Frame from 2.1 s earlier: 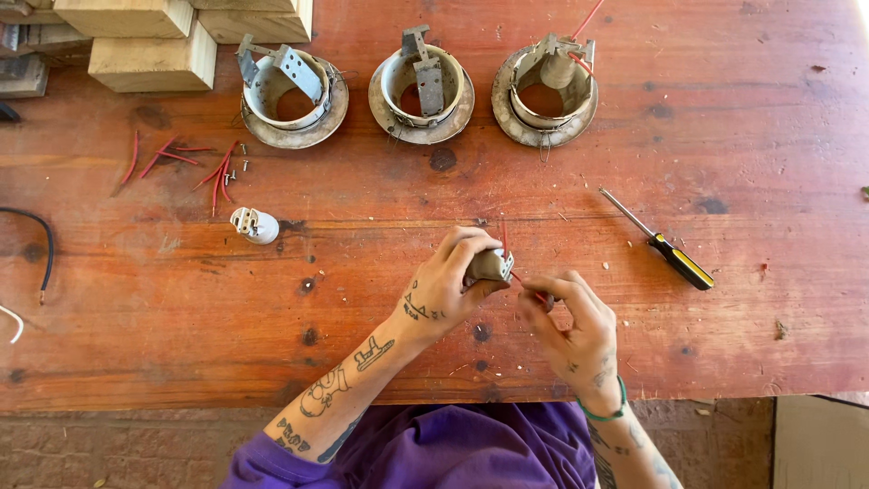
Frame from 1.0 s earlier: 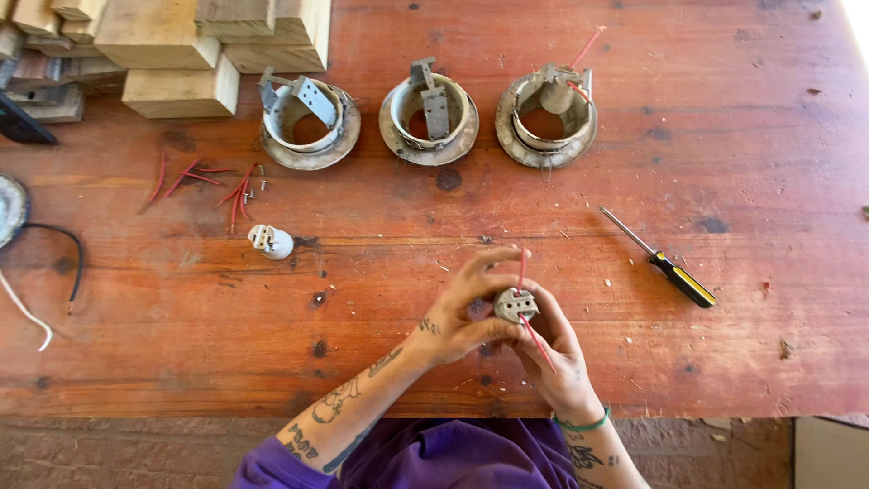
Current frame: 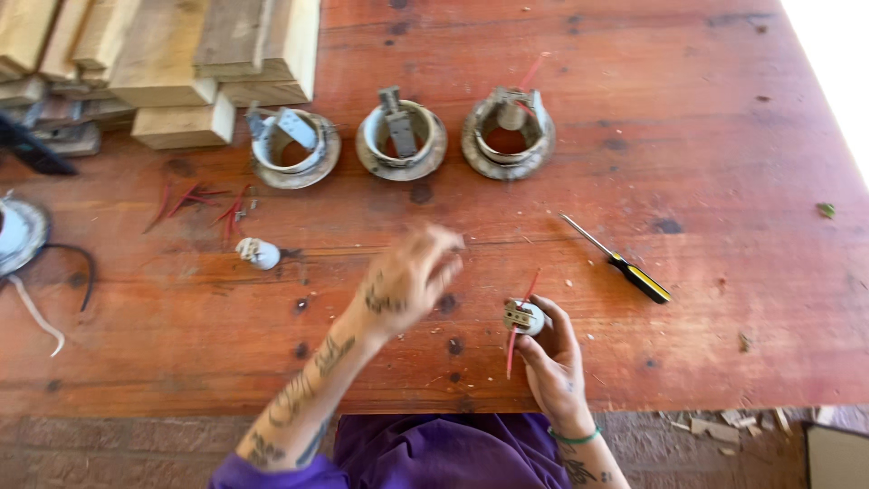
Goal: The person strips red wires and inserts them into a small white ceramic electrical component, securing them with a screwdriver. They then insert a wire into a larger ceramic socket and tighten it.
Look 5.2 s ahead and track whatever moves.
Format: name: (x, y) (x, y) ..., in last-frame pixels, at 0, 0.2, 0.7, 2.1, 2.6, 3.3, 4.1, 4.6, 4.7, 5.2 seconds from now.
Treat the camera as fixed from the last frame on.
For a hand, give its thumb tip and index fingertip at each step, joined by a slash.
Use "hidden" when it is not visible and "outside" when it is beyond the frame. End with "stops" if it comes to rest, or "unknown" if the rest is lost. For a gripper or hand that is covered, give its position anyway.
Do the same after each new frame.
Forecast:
ceramic lamp socket with red wires: (524, 316) (514, 317) (518, 313) (518, 317) (515, 313) (418, 322) (384, 358) (371, 337) (374, 334) (384, 328)
left hand: (459, 263)/(459, 245) (399, 350)/(402, 337) (222, 223)/(243, 208) (214, 217)/(207, 217) (399, 334)/(393, 325) (416, 330)/(401, 293) (398, 365)/(378, 340) (376, 337)/(362, 318) (383, 337)/(366, 313) (393, 333)/(380, 308)
right hand: (521, 340)/(533, 301) (511, 339)/(524, 299) (522, 336)/(528, 296) (526, 336)/(528, 299) (522, 332)/(526, 293) (417, 343)/(416, 297) (435, 348)/(440, 344) (434, 338)/(433, 330) (424, 336)/(420, 329) (389, 337)/(382, 331)

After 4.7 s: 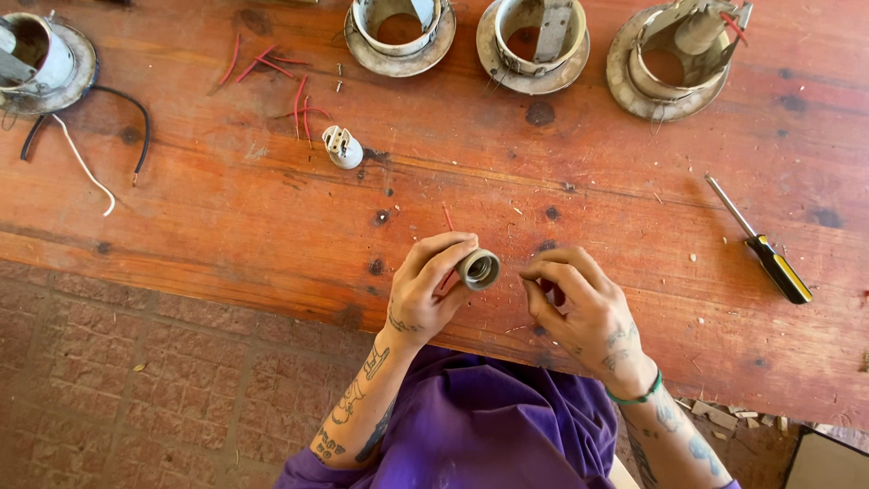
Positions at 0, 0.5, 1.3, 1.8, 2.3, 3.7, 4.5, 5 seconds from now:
ceramic lamp socket with red wires: (478, 269) (486, 264) (478, 257) (473, 264) (480, 268) (463, 251) (472, 273) (484, 270)
black and yellow screwdriver: (764, 251) (764, 251) (764, 251) (764, 251) (764, 251) (764, 251) (757, 248) (788, 312)
left hand: (485, 275)/(475, 243) (493, 271)/(489, 241) (487, 266)/(480, 235) (481, 270)/(469, 240) (481, 271)/(474, 246) (469, 251)/(454, 230) (474, 278)/(463, 247) (485, 273)/(475, 247)
right hand: (527, 283)/(526, 274) (505, 278)/(495, 270) (490, 258)/(492, 257) (532, 288)/(525, 278) (502, 273)/(494, 273) (508, 273)/(474, 246) (703, 276)/(762, 229) (840, 326)/(846, 315)

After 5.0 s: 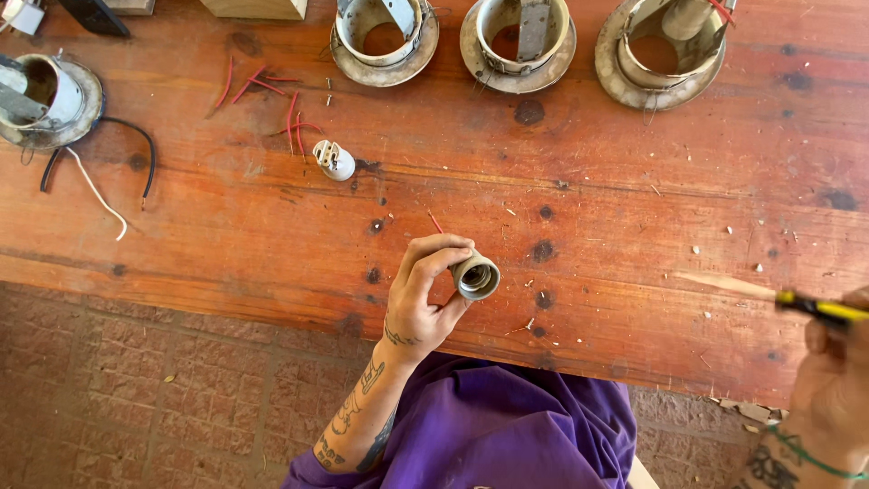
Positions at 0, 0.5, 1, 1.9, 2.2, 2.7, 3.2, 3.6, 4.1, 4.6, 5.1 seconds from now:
ceramic lamp socket with red wires: (475, 276) (482, 276) (487, 277) (474, 270) (465, 270) (470, 277) (473, 264) (476, 272) (461, 267) (456, 259) (484, 257)
black and yellow screwdriver: (801, 303) (573, 354) (552, 329) (688, 353) (643, 257) (621, 267) stops
left hand: (477, 279)/(464, 254) (484, 280)/(471, 253) (485, 279)/(475, 253) (482, 282)/(462, 247) (484, 286)/(452, 248) (487, 293)/(461, 253) (498, 281)/(465, 247) (503, 292)/(469, 250) (501, 278)/(451, 251) (492, 265)/(443, 240) (454, 323)/(431, 211)
right hand: (858, 316)/(865, 304) (609, 426)/(626, 394) (586, 371)/(593, 350) (723, 421)/(684, 376) (636, 302)/(616, 281) (540, 347)/(527, 337) (529, 334)/(526, 307) (567, 285)/(570, 277) (520, 247)/(515, 228) (457, 292)/(441, 231) (488, 285)/(466, 231)

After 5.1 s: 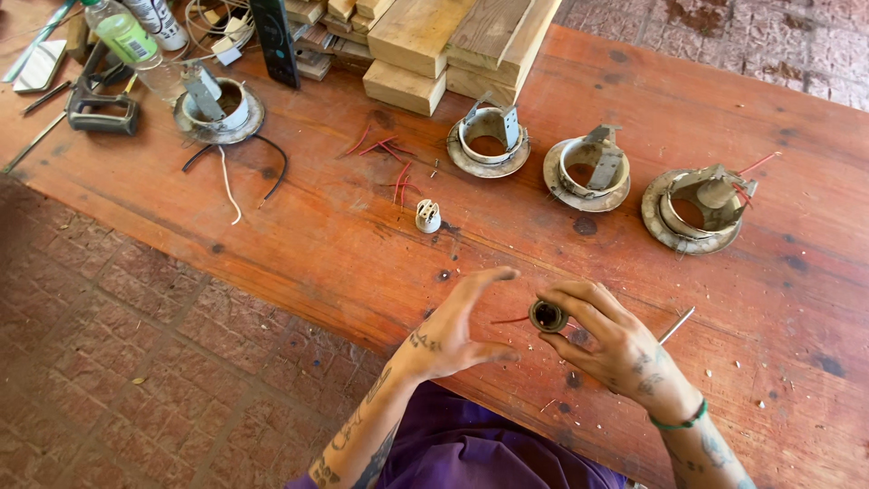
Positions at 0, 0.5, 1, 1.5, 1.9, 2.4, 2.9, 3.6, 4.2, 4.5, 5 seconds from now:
ceramic lamp socket with red wires: (549, 315) (532, 316) (531, 321) (539, 325) (535, 323) (529, 321) (534, 311) (548, 316) (553, 324) stops
black and yellow screwdriver: (668, 334) (668, 334) (668, 334) (668, 334) (668, 334) (650, 351) (691, 358) (744, 409) (646, 423) (635, 417) (634, 410)
left hand: (517, 358)/(513, 270) (538, 337)/(536, 299) (536, 325)/(536, 298) (544, 325)/(544, 304) (539, 323)/(539, 302) (528, 322)/(527, 298) (541, 325)/(532, 290) (554, 331)/(547, 296) (550, 317)/(553, 302) stops
right hand: (544, 339)/(541, 290) (555, 347)/(559, 299) (578, 350)/(582, 333) (549, 326)/(549, 322) (556, 327)/(554, 332) (630, 388)/(612, 347) (703, 388)/(708, 360) (803, 478)/(803, 434) outside/(671, 455) outside/(653, 451) outside/(644, 441)

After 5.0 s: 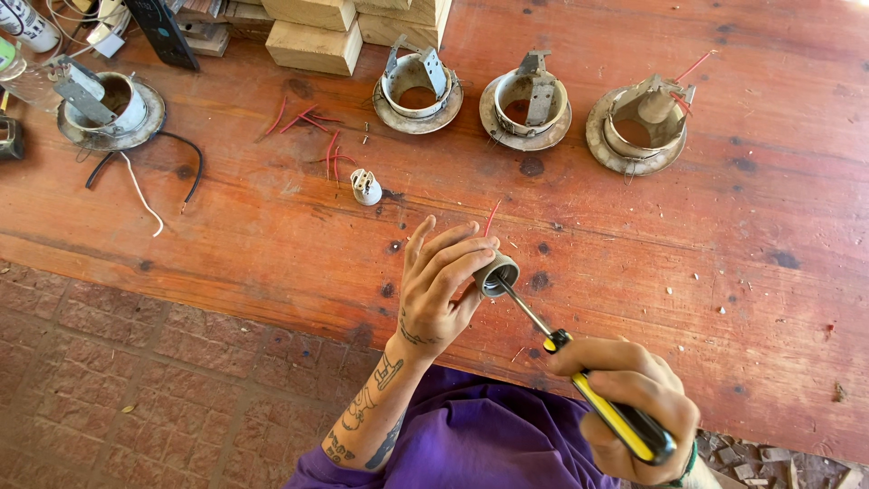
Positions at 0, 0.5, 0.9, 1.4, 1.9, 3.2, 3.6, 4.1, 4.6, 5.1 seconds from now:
ceramic lamp socket with red wires: (496, 274) (496, 274) (497, 276) (500, 275) (511, 281) (492, 263) (541, 295) (636, 315) (695, 325) (734, 326)
black and yellow screwdriver: (569, 355) (568, 355) (565, 353) (571, 356) (567, 376) (683, 290) (661, 295) (673, 292) stops
round metal light housing with bracket: (525, 110) (525, 110) (525, 110) (525, 110) (525, 110) (525, 110) (525, 110) (525, 110) (530, 105) (580, 251)
left hand: (490, 267)/(489, 255) (493, 267)/(489, 258) (495, 269)/(491, 258) (496, 267)/(494, 256) (509, 281)/(505, 262) (510, 288)/(487, 245) (548, 319)/(537, 277) (593, 316)/(600, 261) (547, 142)/(556, 106) (520, 288)/(493, 276)
right hand: (598, 428)/(590, 380) (593, 430)/(589, 381) (593, 429)/(592, 380) (591, 434)/(588, 385) (548, 442)/(577, 425) (658, 319)/(657, 302) (632, 333)/(635, 295) (614, 335)/(632, 292) (668, 344)/(692, 300) (706, 345)/(742, 302)

